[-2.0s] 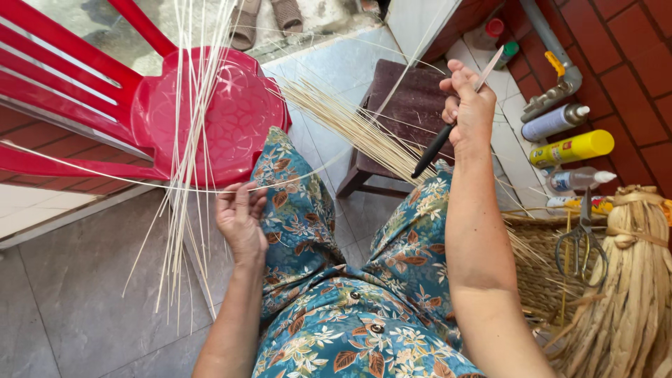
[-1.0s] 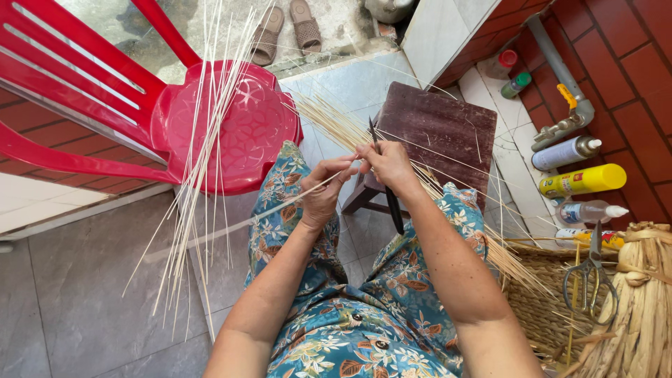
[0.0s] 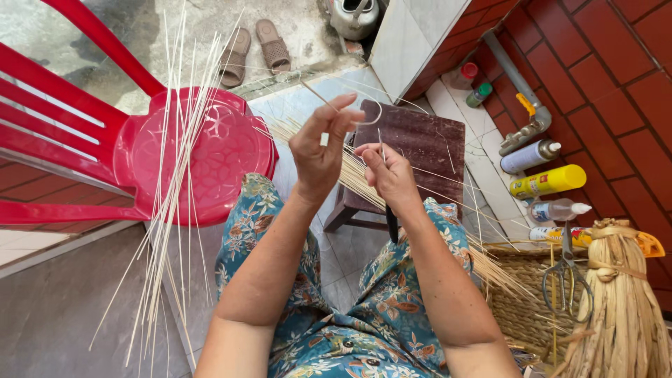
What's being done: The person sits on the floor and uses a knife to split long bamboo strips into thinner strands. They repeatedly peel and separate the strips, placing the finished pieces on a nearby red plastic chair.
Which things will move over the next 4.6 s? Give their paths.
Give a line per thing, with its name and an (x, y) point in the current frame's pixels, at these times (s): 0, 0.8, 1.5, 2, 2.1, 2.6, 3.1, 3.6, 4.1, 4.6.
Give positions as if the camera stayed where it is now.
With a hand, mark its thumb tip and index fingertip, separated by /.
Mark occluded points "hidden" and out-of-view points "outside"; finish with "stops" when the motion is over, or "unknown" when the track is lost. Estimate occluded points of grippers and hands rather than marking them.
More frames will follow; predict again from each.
black-handled knife: (387, 191) (405, 182) (412, 185) (415, 191) (414, 193) (412, 194) (410, 190) (409, 186) (405, 183) (397, 182)
long thin bamboo strip: (352, 121) (385, 107) (407, 98) (412, 106) (410, 101) (391, 101) (391, 103) (389, 101) (388, 99) (384, 97)
left hand: (347, 112)/(346, 93) (372, 126)/(371, 98) (396, 149)/(410, 110) (400, 150)/(421, 116) (401, 144)/(419, 113) (393, 138)/(408, 119) (393, 139)/(404, 122) (392, 133)/(398, 121) (393, 130)/(397, 119) (383, 127)/(387, 118)
right hand: (367, 148)/(357, 153) (413, 149)/(397, 138) (424, 171)/(425, 126) (422, 167)/(422, 129) (421, 168)/(418, 131) (418, 165)/(417, 130) (418, 161)/(413, 131) (416, 155)/(412, 122) (412, 153)/(408, 122) (402, 151)/(396, 119)

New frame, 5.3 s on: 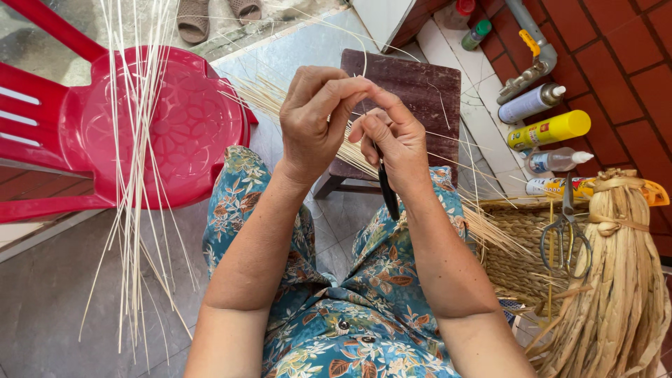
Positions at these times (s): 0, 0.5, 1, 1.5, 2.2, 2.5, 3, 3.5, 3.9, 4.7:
black-handled knife: (380, 163) (384, 157) (379, 141) (387, 145) (381, 148) stops
long thin bamboo strip: (364, 58) (360, 61) (394, 54) (414, 50) (389, 32) (382, 29) (395, 35) (370, 28) (347, 29) (291, 43)
left hand: (363, 89)/(364, 81) (307, 96)/(303, 90) (334, 105)/(333, 91) (349, 127)/(348, 117) (353, 120)/(349, 117) (351, 117)/(346, 115) (354, 121)/(351, 120) (345, 110)/(341, 106) (336, 104)/(334, 99) (314, 92)/(321, 94)
right hand: (367, 116)/(364, 85) (367, 97)/(366, 69) (386, 97)/(360, 78) (383, 108)/(375, 83) (373, 114)/(365, 91) (373, 115)/(366, 91) (369, 117)/(362, 89) (368, 119)/(358, 99) (371, 116)/(361, 98) (370, 114)/(359, 99)

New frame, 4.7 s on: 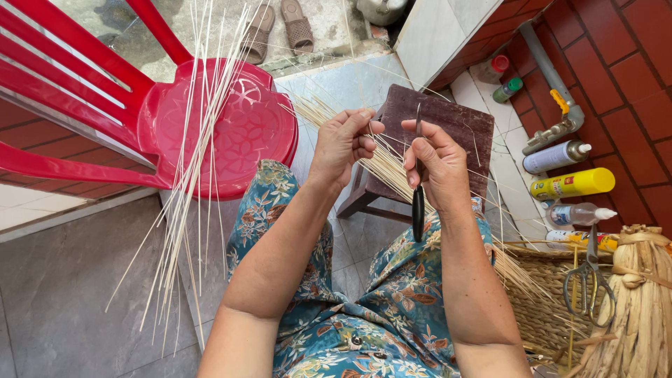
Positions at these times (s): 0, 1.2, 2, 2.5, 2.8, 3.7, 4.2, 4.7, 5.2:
black-handled knife: (418, 173) (421, 176) (426, 171) (426, 177) (419, 186) (398, 211) (417, 193) (390, 217) (384, 217)
long thin bamboo strip: (354, 68) (345, 72) (404, 90) (444, 101) (432, 110) (410, 130) (420, 136) (401, 139) (393, 139)
left hand: (367, 113)/(372, 116) (359, 114)/(368, 112) (394, 123)/(396, 117) (403, 149)/(399, 146) (385, 157)/(383, 155) (372, 182)/(372, 177) (358, 201)/(357, 197) (354, 189)/(355, 186) (356, 190)/(356, 185)
right hand: (417, 140)/(407, 125) (420, 139)/(412, 124) (426, 139)/(419, 120) (415, 152)/(413, 124) (407, 162)/(404, 129) (378, 178)/(379, 164) (397, 162)/(393, 156) (371, 189)/(370, 168) (364, 188)/(365, 174)

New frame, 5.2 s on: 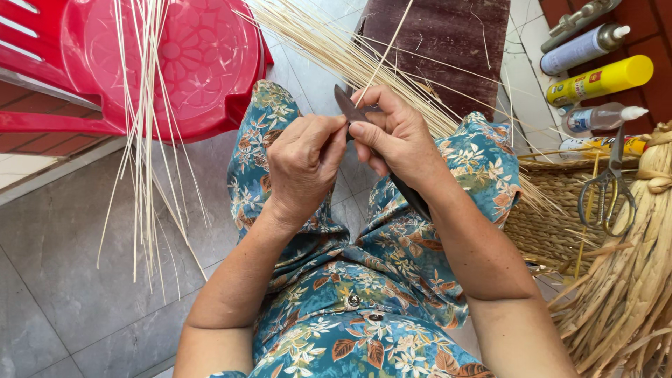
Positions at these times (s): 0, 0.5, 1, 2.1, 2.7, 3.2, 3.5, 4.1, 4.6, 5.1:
black-handled knife: (380, 158) (383, 152) (400, 133) (389, 142) (390, 131) (391, 130) (375, 141) (418, 121) (553, 102) (569, 122)
long thin bamboo strip: (384, 57) (385, 54) (395, 55) (389, 58) (382, 58) (332, 91) (307, 105) (309, 141) (425, 118) (458, 118)
left hand: (343, 128)/(342, 122) (343, 137)/(341, 130) (348, 151)/(354, 140) (325, 148)/(325, 138) (316, 171)/(321, 161) (312, 154)/(326, 154) (294, 166)/(311, 165) (298, 195)/(317, 201) (328, 204)/(344, 208) (350, 223)/(367, 231)
right hand: (354, 124)/(353, 107) (358, 122)/(358, 106) (376, 98)/(376, 90) (364, 109)/(366, 94) (365, 97)/(369, 88) (364, 97)/(357, 63) (344, 109)/(327, 92) (397, 82)/(367, 72) (589, 49)/(547, 54) (620, 30)/(587, 38)

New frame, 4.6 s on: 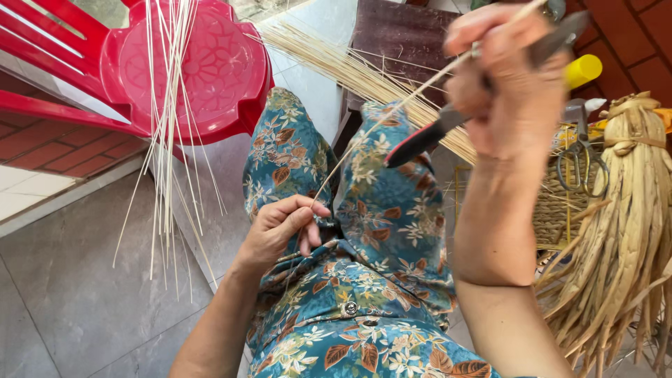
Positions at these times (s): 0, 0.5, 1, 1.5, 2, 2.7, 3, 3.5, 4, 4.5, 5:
black-handled knife: (485, 92) (519, 114) (414, 216) (379, 239) (364, 236) (357, 238) (356, 238) (355, 236) (355, 235) (353, 229) (372, 200)
long thin bamboo strip: (383, 119) (420, 119) (353, 167) (348, 181) (341, 169) (340, 173) (338, 171) (336, 168) (338, 166) (340, 163) (348, 175)
left hand: (307, 211)/(323, 213) (330, 227)/(347, 234) (321, 222)/(336, 233) (327, 207)/(345, 218) (319, 206)/(330, 215) (316, 219)/(317, 230) (314, 224)/(316, 234) (315, 228)/(316, 236) (309, 231)/(313, 239) (305, 237)/(308, 248) (309, 249)/(316, 249)
right hand: (504, 43)/(475, 51) (547, 29)/(524, 38) (433, 161)/(395, 162) (362, 212)/(349, 182) (337, 209)/(329, 183) (332, 215)/(327, 201) (329, 215)/(324, 202) (332, 205)/(330, 197) (328, 215)/(322, 197) (329, 209)/(327, 198) (351, 171)/(350, 167)

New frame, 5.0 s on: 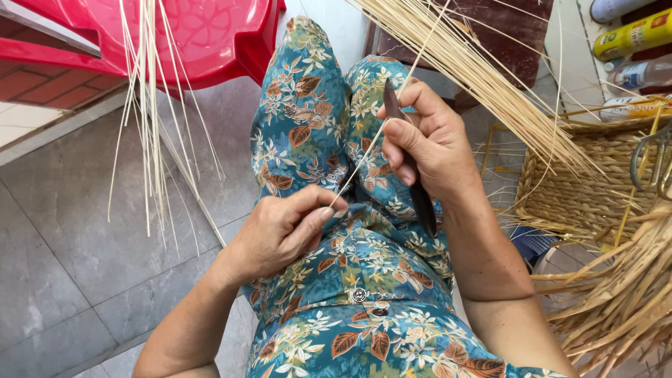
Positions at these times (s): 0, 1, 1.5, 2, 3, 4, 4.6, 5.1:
black-handled knife: (410, 160) (416, 159) (383, 202) (392, 188) (414, 158) (405, 169) (435, 139) (430, 147)
long thin bamboo strip: (383, 126) (390, 120) (377, 121) (381, 120) (385, 119) (373, 126) (388, 122) (394, 112)
left hand: (329, 209)/(337, 209) (320, 206)/(321, 210) (337, 177)/(340, 179) (335, 189)/(335, 191) (318, 201)/(323, 196) (357, 154)/(361, 147) (332, 185)/(336, 180) (363, 149)/(362, 144)
right hand: (388, 122)/(387, 116) (391, 119)/(389, 108) (354, 174)/(349, 157) (368, 155)/(367, 143) (387, 120)/(393, 106) (378, 121)/(381, 115) (414, 91)/(417, 85) (404, 107)/(405, 98)

